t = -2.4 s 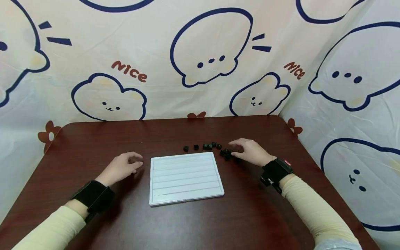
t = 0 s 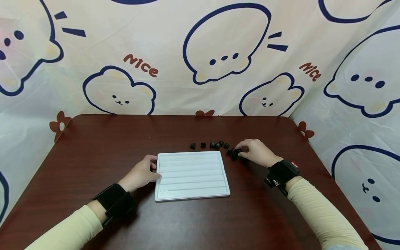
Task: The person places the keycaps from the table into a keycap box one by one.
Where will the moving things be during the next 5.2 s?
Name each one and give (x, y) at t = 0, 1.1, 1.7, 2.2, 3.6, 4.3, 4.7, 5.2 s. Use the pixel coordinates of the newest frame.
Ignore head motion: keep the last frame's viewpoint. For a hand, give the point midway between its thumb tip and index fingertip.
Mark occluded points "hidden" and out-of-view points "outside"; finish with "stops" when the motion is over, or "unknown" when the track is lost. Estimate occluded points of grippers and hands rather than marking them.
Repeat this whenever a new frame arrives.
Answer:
black keycap: (238, 151) (208, 147) (189, 148) (180, 149) (163, 156) stops
right hand: (244, 152) (213, 150) (195, 150) (186, 151) (169, 158) stops

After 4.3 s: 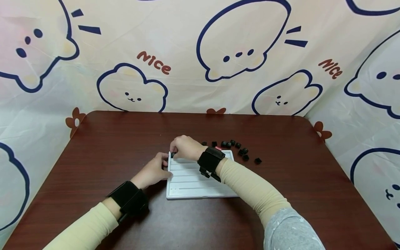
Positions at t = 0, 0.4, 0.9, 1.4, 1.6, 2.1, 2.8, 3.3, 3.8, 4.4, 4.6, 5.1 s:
black keycap: (224, 144) (224, 144) (224, 144) (224, 144) (224, 144) (224, 144) (224, 144) (223, 143) (223, 142) (217, 140) (215, 141) (207, 144)
right hand: (179, 157) (179, 156) (180, 156) (188, 152) (195, 149) (222, 138) (228, 145) (227, 144) (227, 143) (221, 140) (218, 143) (212, 147)

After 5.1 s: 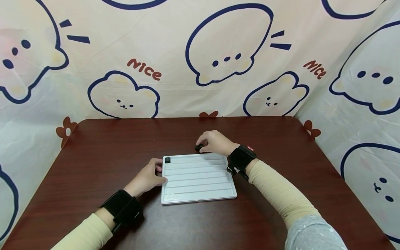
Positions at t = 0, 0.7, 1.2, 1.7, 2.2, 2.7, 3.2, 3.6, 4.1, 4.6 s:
black keycap: (199, 147) (190, 151) (181, 154) (178, 156) (176, 158) (173, 158) stops
right hand: (205, 149) (195, 154) (186, 158) (183, 160) (181, 161) stops

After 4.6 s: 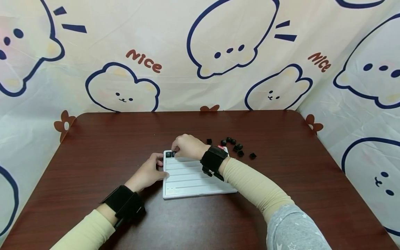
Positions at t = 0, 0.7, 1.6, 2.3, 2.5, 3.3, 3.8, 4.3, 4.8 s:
black keycap: (223, 143) (223, 143) (223, 143) (223, 143) (224, 143) (223, 141) (222, 140) (216, 143) (212, 145)
right hand: (181, 155) (183, 152) (223, 139) (229, 143) (229, 143) (228, 143) (227, 143) (222, 146) (217, 147)

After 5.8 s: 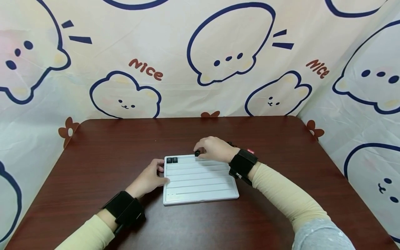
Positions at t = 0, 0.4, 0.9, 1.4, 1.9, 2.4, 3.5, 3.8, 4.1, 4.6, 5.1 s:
black keycap: (197, 153) (192, 153) (184, 154) (181, 158) stops
right hand: (203, 155) (198, 155) (191, 157) (188, 160) (187, 161) (187, 161) (187, 161) (189, 161) (195, 154) (220, 143) (231, 143)

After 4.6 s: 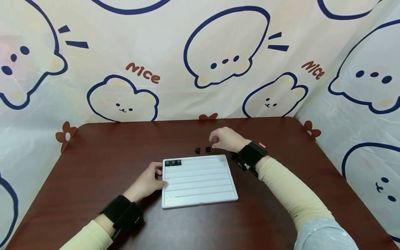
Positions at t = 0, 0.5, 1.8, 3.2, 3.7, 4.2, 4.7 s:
black keycap: (227, 146) (227, 146) (226, 146) (213, 151) (207, 153) (199, 156) (191, 159)
right hand: (218, 145) (229, 144) (231, 146) (219, 153) (212, 156) (203, 159) (197, 162)

